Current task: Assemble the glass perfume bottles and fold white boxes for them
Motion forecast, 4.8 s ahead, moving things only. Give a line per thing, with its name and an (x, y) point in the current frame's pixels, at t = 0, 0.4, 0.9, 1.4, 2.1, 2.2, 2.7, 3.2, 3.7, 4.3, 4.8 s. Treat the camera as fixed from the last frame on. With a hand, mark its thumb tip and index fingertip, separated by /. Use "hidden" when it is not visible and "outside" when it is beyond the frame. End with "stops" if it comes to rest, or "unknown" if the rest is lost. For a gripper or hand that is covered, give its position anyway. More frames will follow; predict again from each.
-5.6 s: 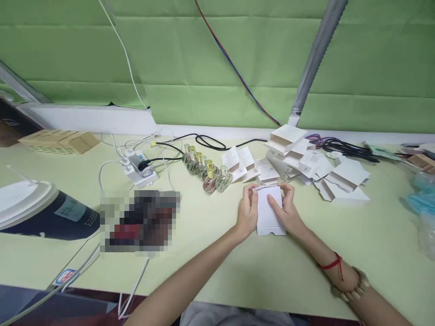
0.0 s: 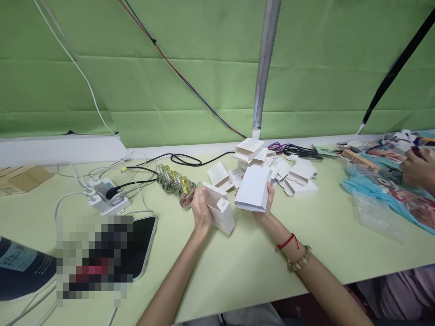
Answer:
plain white folded cardboard insert: (254, 187) (260, 187) (254, 184) (255, 186) (255, 187) (255, 189) (243, 194) (228, 192) (227, 191) (229, 193) (234, 192)
white perfume box with printed text: (227, 207) (224, 206) (227, 203) (232, 202) (241, 231) (240, 230) (236, 219) (230, 207) (227, 202) (228, 209) (230, 206)
right hand: (268, 181)/(245, 176) (277, 182)/(252, 177) (271, 182)/(247, 174) (263, 180)/(255, 170) (251, 189)/(253, 165) (253, 189)/(250, 169) (248, 191)/(240, 186) (238, 197)/(236, 189) (239, 196)/(236, 183) (238, 196)/(235, 189) (245, 189)/(245, 187)

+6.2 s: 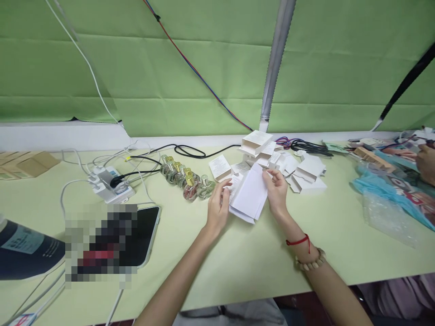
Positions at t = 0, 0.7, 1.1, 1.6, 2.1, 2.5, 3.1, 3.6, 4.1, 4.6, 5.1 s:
plain white folded cardboard insert: (251, 193) (242, 201) (240, 199) (241, 197) (248, 193) (249, 192) (258, 183) (264, 178) (265, 179) (269, 178) (267, 180)
white perfume box with printed text: (234, 186) hidden hidden (221, 190) (221, 190) (221, 190) (231, 190) (237, 198) (237, 196) (234, 186) (238, 194)
left hand: (228, 189)/(231, 180) (239, 198)/(238, 182) (242, 206)/(234, 175) (236, 198)/(238, 176) (253, 221)/(240, 180) (253, 223)/(235, 176) (238, 200)/(229, 179) (244, 211)/(236, 183) (243, 209)/(234, 178) (237, 196)/(231, 178) (239, 202)/(241, 182)
right hand: (263, 173)/(266, 173) (242, 194)/(244, 174) (246, 193)/(247, 169) (244, 192)/(241, 174) (248, 185)/(243, 180) (247, 185)/(246, 179) (262, 176)/(255, 172) (264, 172)/(261, 169) (267, 172)/(267, 166) (280, 171)/(266, 168) (275, 173)/(257, 172)

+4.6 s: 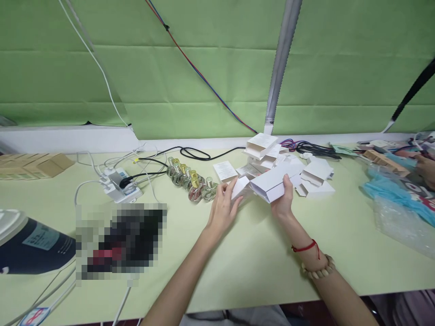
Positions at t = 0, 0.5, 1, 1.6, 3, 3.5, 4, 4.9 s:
plain white folded cardboard insert: (275, 180) (272, 182) (268, 183) (267, 187) hidden (247, 209) (243, 221) (226, 228)
white perfume box with printed text: (239, 188) (243, 197) (243, 205) (249, 204) (231, 215) (234, 224) (234, 234) (233, 217)
left hand: (241, 198)/(236, 180) (244, 205)/(246, 185) (247, 208)/(243, 196) (250, 210)/(248, 199) (226, 182)/(240, 192) (237, 193)/(236, 199) (238, 207)/(241, 207) (239, 214)/(244, 222)
right hand: (285, 174)/(271, 171) (280, 176)/(262, 174) (276, 177)/(263, 176) (254, 190)/(275, 169) (242, 204)/(238, 192) unknown

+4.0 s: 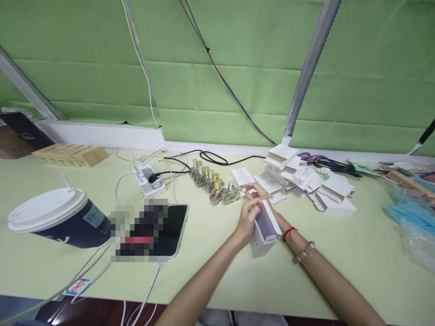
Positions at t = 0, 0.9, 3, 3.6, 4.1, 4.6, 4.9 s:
plain white folded cardboard insert: (266, 224) (251, 227) hidden hidden hidden hidden hidden
white perfume box with printed text: (265, 231) (256, 229) hidden (254, 265) (251, 266) (249, 268) (256, 266)
left hand: (261, 209)/(264, 210) (263, 215)/(267, 224) (290, 251)/(286, 261) (283, 255)/(285, 261) (286, 254)/(285, 261) (286, 253)/(285, 261) (284, 258)/(286, 263)
right hand: (247, 193)/(245, 188) (233, 196)/(223, 182) (228, 183)/(231, 185) (215, 178)/(207, 171) (206, 177)/(202, 167) (208, 174)/(199, 164) (205, 181)/(200, 177)

